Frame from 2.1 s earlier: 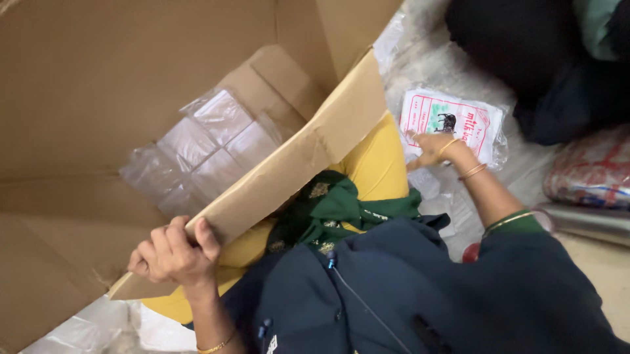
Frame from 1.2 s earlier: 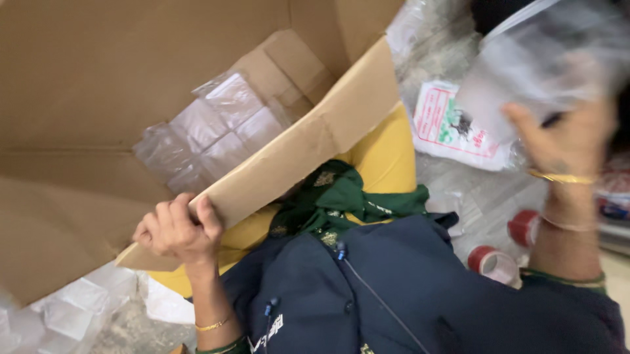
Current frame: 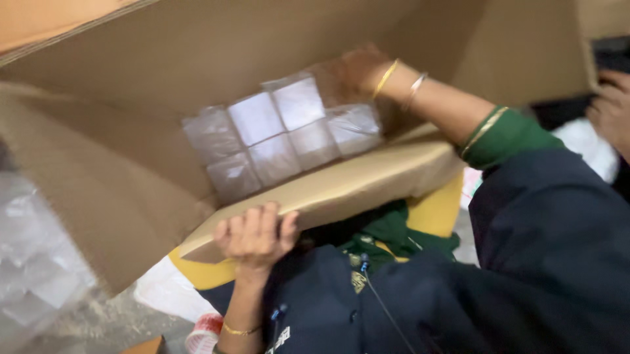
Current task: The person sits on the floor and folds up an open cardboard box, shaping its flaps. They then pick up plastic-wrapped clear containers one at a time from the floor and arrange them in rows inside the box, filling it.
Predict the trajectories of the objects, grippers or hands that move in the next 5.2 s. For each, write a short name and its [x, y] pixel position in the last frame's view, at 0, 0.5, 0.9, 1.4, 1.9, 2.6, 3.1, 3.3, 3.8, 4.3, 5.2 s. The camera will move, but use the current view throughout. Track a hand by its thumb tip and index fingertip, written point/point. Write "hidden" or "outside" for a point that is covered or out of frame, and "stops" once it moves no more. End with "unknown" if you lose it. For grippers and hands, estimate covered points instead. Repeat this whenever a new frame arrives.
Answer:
large open cardboard box: [276, 108] [238, 100] [229, 101] [266, 101] [285, 107] [255, 104] [246, 97] [263, 112] [275, 122] [292, 113] [286, 100]
plastic-wrapped clear container: [477, 96] [477, 96] [455, 93] [382, 45] [341, 88] [334, 86] stops
plastic-wrapped clear container: hidden hidden hidden hidden hidden hidden [439, 152] [558, 123] [412, 64] [380, 114] [367, 123]
left hand: [291, 210]/[270, 204] [239, 195]/[224, 194] [239, 194]/[227, 195] [272, 195]/[256, 194] [303, 203]/[279, 196] [248, 194]/[233, 193] [249, 190]/[236, 190] [287, 197]/[268, 185] [400, 113]/[414, 24] [374, 115]/[376, 83] [368, 133]/[373, 89]
right hand: [338, 103]/[327, 66] [465, 103]/[490, 72] [448, 104]/[469, 71] [400, 65]/[420, 13] [338, 92]/[357, 87] [437, 176]/[453, 141] [433, 157]/[454, 133] [524, 161]/[594, 139] [411, 146]/[452, 111] [406, 177]/[404, 166] [424, 173]/[429, 162]

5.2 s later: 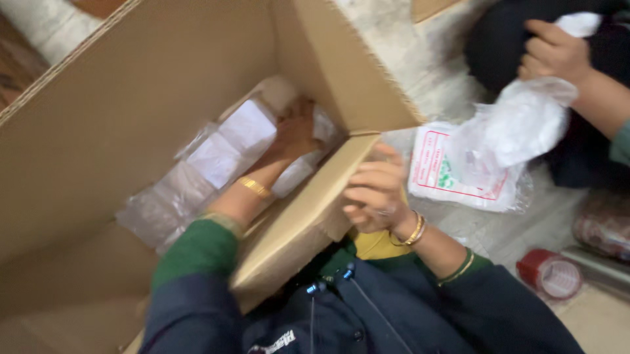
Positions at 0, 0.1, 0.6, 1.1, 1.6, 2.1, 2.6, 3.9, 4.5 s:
large open cardboard box: [202, 162] [192, 174] [192, 174] [192, 174] [200, 173] [207, 164] [198, 176] [180, 152] [188, 179]
plastic-wrapped clear container: hidden [396, 138] [369, 104] [428, 217] [282, 86] [279, 91] [278, 88] [267, 88] [282, 96]
plastic-wrapped clear container: hidden hidden hidden hidden [480, 156] [480, 156] [480, 156] [480, 156] [468, 135]
left hand: [323, 143]/[312, 97] [312, 138]/[303, 98] [259, 124]/[237, 85] [391, 225]/[453, 197] [268, 108]/[252, 56] [295, 110]/[286, 76] [283, 97]/[288, 80] [274, 101]/[281, 89] [208, 176]/[202, 134]
right hand: [359, 194]/[361, 181] [392, 153]/[400, 137] [361, 104]/[369, 77] [416, 204]/[477, 200] [316, 209]/[314, 179] [317, 217]/[315, 189] [309, 211]/[314, 191] [331, 198]/[338, 187] [436, 145]/[489, 142]

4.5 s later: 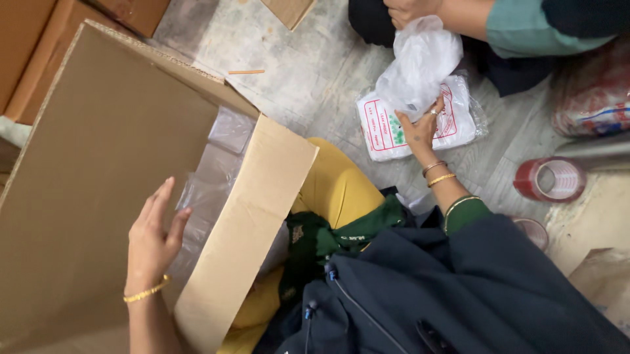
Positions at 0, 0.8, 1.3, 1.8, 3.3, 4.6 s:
plastic-wrapped clear container: [408, 90] [131, 208] [183, 250] [168, 262] stops
plastic-wrapped clear container: hidden hidden hidden [413, 181] [139, 340] [139, 340]
plastic-wrapped clear container: hidden hidden hidden hidden outside [212, 177]
left hand: [186, 208]/[169, 178] [190, 227]/[115, 189] [213, 264]/[227, 229] [210, 210]/[194, 186] outside outside
right hand: [395, 112]/[439, 87] [415, 184]/[418, 160] [390, 12]/[389, 5] [387, 47]/[369, 20] [179, 233]/[157, 225] [225, 193]/[195, 173]

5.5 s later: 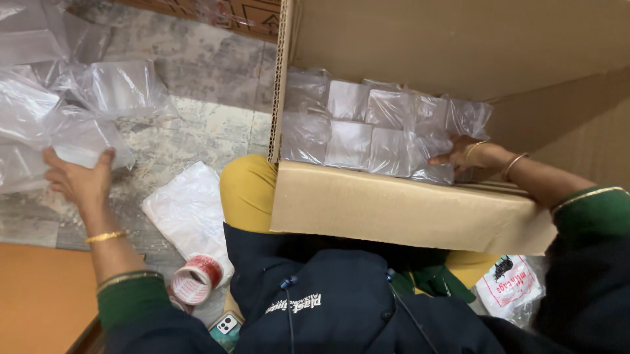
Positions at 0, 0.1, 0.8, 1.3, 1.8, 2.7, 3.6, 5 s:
large open cardboard box: [423, 118] [423, 118] [423, 118] [417, 112] [427, 104] stops
plastic-wrapped clear container: [120, 88] [120, 88] [120, 88] [120, 88] [120, 88] [221, 20] [357, 113] [320, 87]
plastic-wrapped clear container: [87, 146] [90, 145] [393, 194] [473, 158] [478, 144] [473, 153] stops
plastic-wrapped clear container: [25, 108] [25, 108] [25, 108] [25, 108] [25, 108] [25, 108] [22, 111] [434, 73]
left hand: [112, 152]/[32, 140] [127, 149]/[50, 138] [353, 207]/[330, 211] [366, 187]/[359, 156] [223, 157]/[201, 147] [273, 85]/[196, 41] [98, 118]/outside [150, 98]/[47, 74]
right hand: [432, 162]/[451, 138] [430, 164]/[449, 134] [470, 249]/[460, 106] [490, 145]/[496, 131] [490, 164]/[472, 139] [438, 120]/[465, 48] [333, 100]/[331, 89] [434, 82]/[453, 58]

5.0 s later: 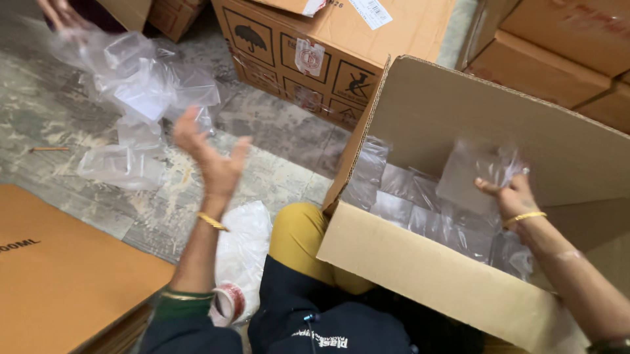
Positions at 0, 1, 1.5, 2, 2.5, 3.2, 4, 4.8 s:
large open cardboard box: [472, 202] [472, 202] [472, 202] [472, 202] [472, 202] [472, 202] [465, 205] [459, 193]
plastic-wrapped clear container: [474, 177] [405, 177] [405, 177] [404, 176] [404, 176] [404, 176] [404, 176] hidden
plastic-wrapped clear container: [120, 167] [166, 190] [434, 200] [470, 200] hidden hidden [446, 188] hidden
plastic-wrapped clear container: [195, 90] [195, 90] [195, 90] [195, 90] [186, 87] [191, 80] [479, 209] [468, 206]
plastic-wrapped clear container: hidden hidden hidden hidden hidden hidden [214, 122] [195, 128]
left hand: [247, 142]/[196, 111] [190, 196]/[161, 165] [394, 249]/[409, 258] [268, 167]/[233, 142] [226, 83]/[183, 54] [213, 108]/[170, 97] [398, 231]/[407, 201] [227, 134]/[207, 106]
right hand: [474, 183]/[493, 167] [418, 187]/[429, 188] [462, 226]/[480, 143] [472, 196]/[480, 189] [438, 192]/[456, 173] [444, 178]/[462, 156] [478, 213]/[488, 213] [484, 200]/[499, 190]

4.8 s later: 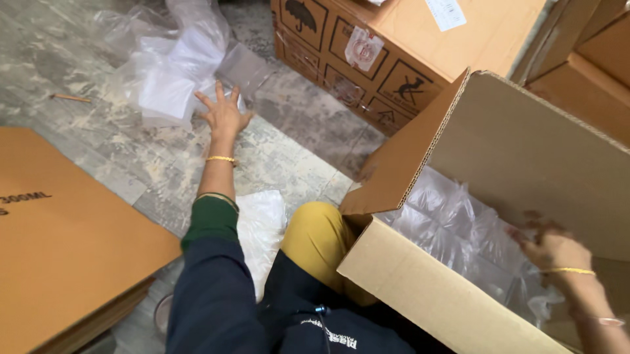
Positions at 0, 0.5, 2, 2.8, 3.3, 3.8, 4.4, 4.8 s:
plastic-wrapped clear container: [222, 101] [277, 128] [532, 254] [544, 247] [544, 246] [544, 251] stops
plastic-wrapped clear container: [165, 98] [165, 98] [165, 98] [174, 97] [216, 120] [387, 184] [399, 207] [398, 220]
left hand: [253, 112]/[237, 79] [273, 142]/[277, 135] [447, 268]/[452, 244] [165, 61]/[117, 62] [224, 133]/[211, 103] [352, 213]/[362, 191] [272, 161]/[238, 130] [275, 113]/[249, 87]
right hand: [510, 231]/[526, 223] [509, 232]/[518, 210] [530, 250]/[543, 245] [529, 246]/[532, 241] [525, 252]/[526, 236] [454, 264]/[530, 207] [406, 210]/[413, 211] [399, 213]/[397, 208]

